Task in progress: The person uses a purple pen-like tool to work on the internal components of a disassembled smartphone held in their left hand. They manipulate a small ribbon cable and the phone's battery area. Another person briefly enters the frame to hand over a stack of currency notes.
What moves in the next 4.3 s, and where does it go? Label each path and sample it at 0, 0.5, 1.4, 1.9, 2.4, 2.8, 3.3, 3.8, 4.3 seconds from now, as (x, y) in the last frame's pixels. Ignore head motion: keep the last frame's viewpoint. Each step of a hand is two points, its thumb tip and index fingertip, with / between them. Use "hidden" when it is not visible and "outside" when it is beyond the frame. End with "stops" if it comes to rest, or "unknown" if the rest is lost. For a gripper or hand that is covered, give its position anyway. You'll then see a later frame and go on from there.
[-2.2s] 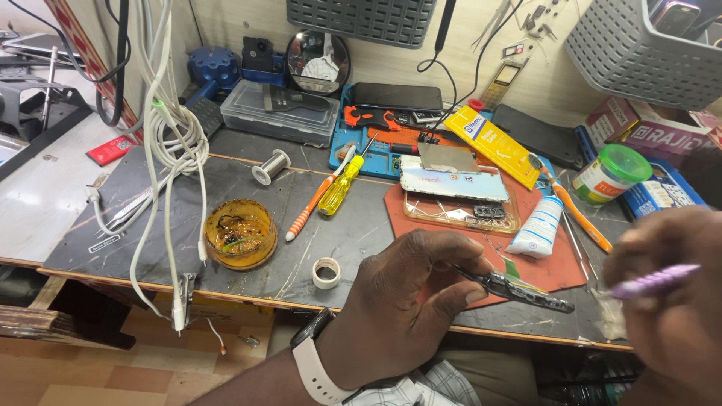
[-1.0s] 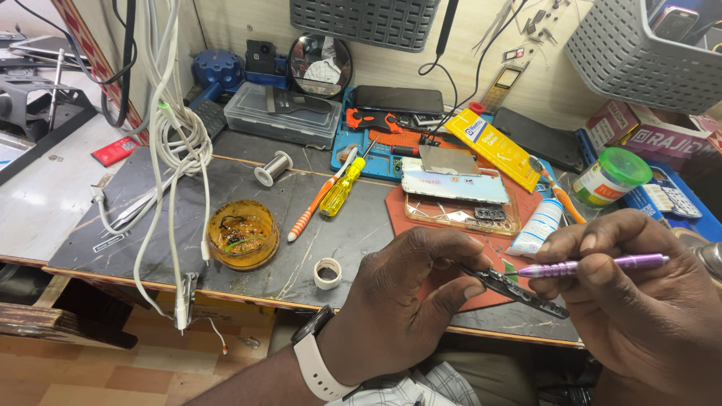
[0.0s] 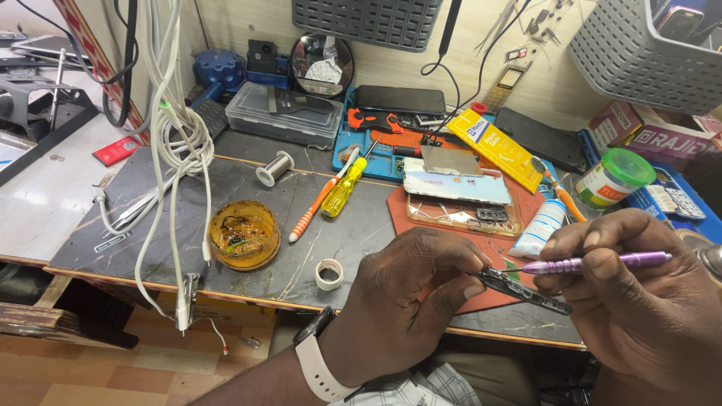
disassembled black smartphone: (514, 289) (512, 290) (517, 279) (495, 278) (489, 264) (494, 266) (495, 270) (511, 273) (509, 280)
purple pen-like tool: (591, 264) (582, 265) (573, 301) (567, 324) (579, 316) (584, 316) (584, 322) stops
left hand: (477, 284)/(469, 265) (478, 283)/(477, 265) (476, 276)/(467, 264) (463, 280)/(454, 271) (411, 235)/(402, 225) (370, 206)/(372, 209) (433, 232)/(433, 201) (504, 292)/(496, 251) (501, 298)/(494, 279)
right hand: (603, 254)/(591, 244) (593, 258)/(581, 247) (652, 253)/(653, 222) (498, 304)/(508, 295) (515, 286)/(527, 260) (520, 289)/(530, 259) (527, 299)/(533, 269) stops

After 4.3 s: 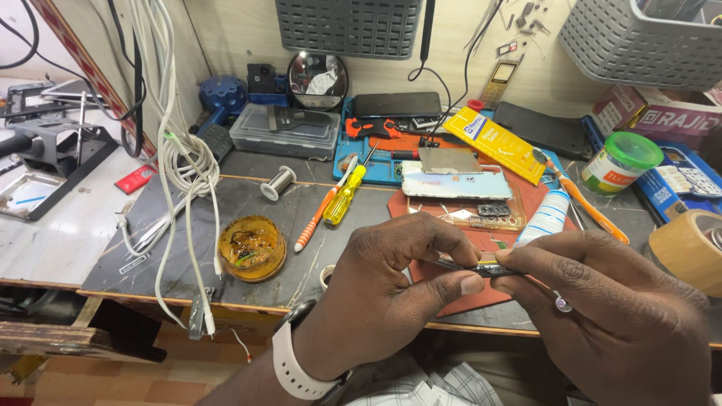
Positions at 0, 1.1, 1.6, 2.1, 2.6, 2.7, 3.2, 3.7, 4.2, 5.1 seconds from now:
disassembled black smartphone: (485, 267) (489, 268) (480, 270) (489, 265) (489, 268) (487, 269) (489, 272) (484, 283) (489, 276) (484, 264)
purple pen-like tool: (562, 303) (561, 318) (558, 319) (562, 309) (568, 313) (566, 316) (558, 327) (552, 325) (529, 341) (574, 329)
left hand: (476, 285)/(470, 267) (474, 286)/(474, 263) (466, 287)/(476, 227) (467, 274)/(466, 237) (471, 287)/(458, 223) (468, 290)/(460, 217) (468, 306)/(496, 240) (479, 298)/(497, 251) (481, 305)/(496, 252) (453, 282)/(466, 262)
right hand: (506, 283)/(513, 254) (508, 286)/(514, 261) (506, 289)/(512, 265) (505, 278)/(515, 255) (510, 289)/(516, 265) (510, 292)/(517, 266) (504, 297)/(507, 272) (505, 298)/(507, 266) (512, 310)/(502, 278) (514, 309)/(523, 283)

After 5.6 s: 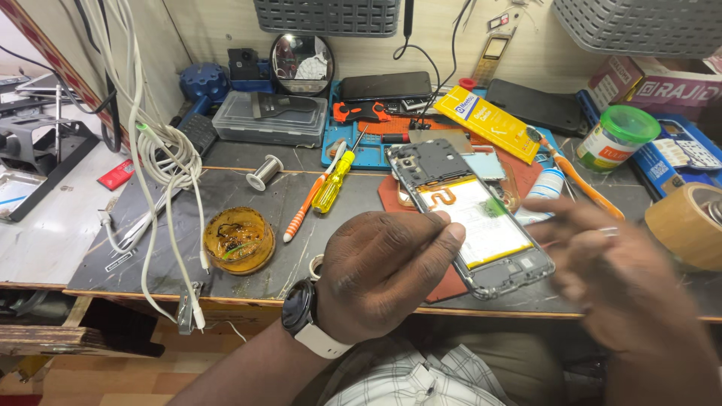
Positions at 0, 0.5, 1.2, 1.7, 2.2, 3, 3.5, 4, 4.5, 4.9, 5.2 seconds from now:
disassembled black smartphone: (469, 218) (468, 206) (418, 196) (417, 197) (401, 200) (396, 202) (398, 201) (396, 207) (401, 225) (401, 226) (399, 232)
purple pen-like tool: (604, 233) (553, 246) (521, 268) (523, 269) (531, 276) (488, 272) (482, 290) (514, 290) (528, 283) (517, 275) (531, 292)
left hand: (441, 263)/(457, 230) (441, 238)/(440, 217) (446, 253)/(423, 215) (457, 261)/(426, 213) (437, 244)/(411, 214) (434, 239)/(408, 213) (435, 242)/(409, 213) (438, 261)/(421, 215) (456, 281)/(446, 250) (460, 281)/(448, 252) (461, 288)/(450, 248)
right hand: (581, 221)/(533, 206) (513, 241)/(483, 228) (468, 271)/(457, 246) (475, 271)/(460, 252) (466, 275)/(485, 250) (456, 259)/(461, 246) (450, 266)/(457, 249) (468, 281)/(466, 268) (479, 288)/(477, 279) (477, 288)/(475, 276) (483, 295)/(484, 280)

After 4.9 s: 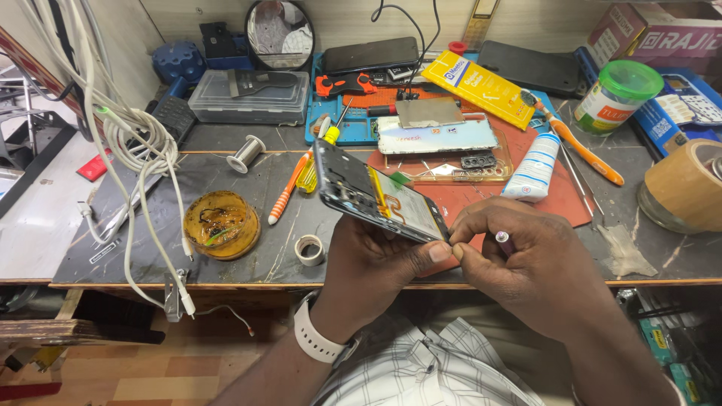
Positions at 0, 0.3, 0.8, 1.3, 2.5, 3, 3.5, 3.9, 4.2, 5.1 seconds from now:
purple pen-like tool: (503, 240) (517, 256) (485, 247) (465, 242) (497, 234) (482, 239) (506, 246) (491, 259) (474, 258) (467, 273)
left hand: (441, 250)/(430, 221) (443, 257)/(431, 217) (430, 251)/(418, 216) (426, 256)/(417, 207) (437, 255)/(427, 212) (439, 254)/(424, 210) (429, 245)/(407, 196) (430, 246)/(416, 207) (431, 243)/(419, 211) (434, 239)/(422, 214)
right hand: (463, 256)/(461, 244) (468, 263)/(469, 247) (456, 250)/(457, 217) (454, 255)/(442, 213) (465, 258)/(449, 204) (463, 252)/(447, 209) (461, 251)/(463, 232) (461, 247)/(460, 234) (456, 242)/(459, 228) (452, 242)/(459, 232)

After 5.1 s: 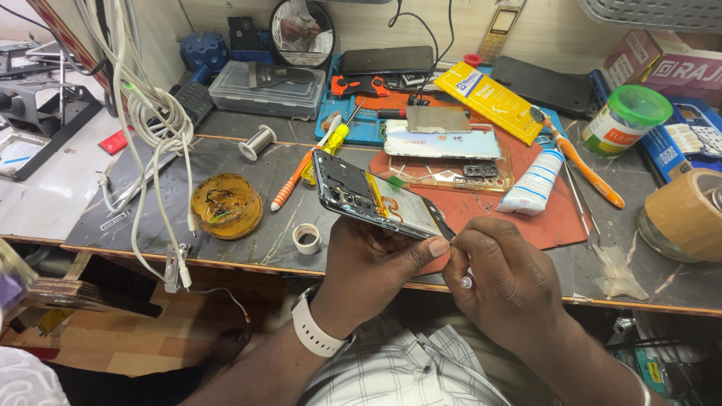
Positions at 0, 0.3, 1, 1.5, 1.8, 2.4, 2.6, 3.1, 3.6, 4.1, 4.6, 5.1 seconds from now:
disassembled black smartphone: (382, 200) (381, 200) (385, 203) (387, 204) (389, 203) (391, 207) (392, 207) (418, 200) (391, 201) stops
purple pen-like tool: (467, 282) (472, 299) (518, 268) (502, 243) (496, 233) (487, 255) (492, 257) (528, 272) (508, 267) (510, 258) (510, 259) (486, 256)
left hand: (438, 246)/(429, 221) (438, 246)/(430, 223) (437, 251)/(427, 217) (439, 257)/(432, 222) (447, 258)/(438, 226) (448, 261)/(437, 227) (450, 262)/(441, 228) (459, 255)/(448, 233) (427, 259)/(413, 208) (438, 259)/(428, 239) (440, 261)/(428, 242) (434, 259)/(421, 234)
right hand: (455, 251)/(463, 241) (457, 256)/(458, 240) (464, 274)/(464, 243) (468, 267)/(469, 251) (469, 266)/(465, 249) (469, 266)/(473, 255) (471, 267)/(476, 256) (484, 254)/(483, 242) (459, 256)/(459, 245) (462, 259)/(465, 250) (460, 260)/(464, 251) (456, 266)/(461, 249)

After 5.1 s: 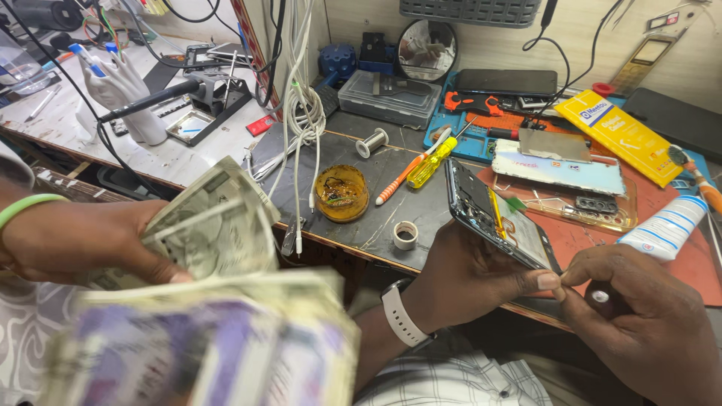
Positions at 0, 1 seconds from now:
purple pen-like tool: (600, 298) (620, 306)
left hand: (547, 285)/(534, 257) (555, 282)/(547, 247)

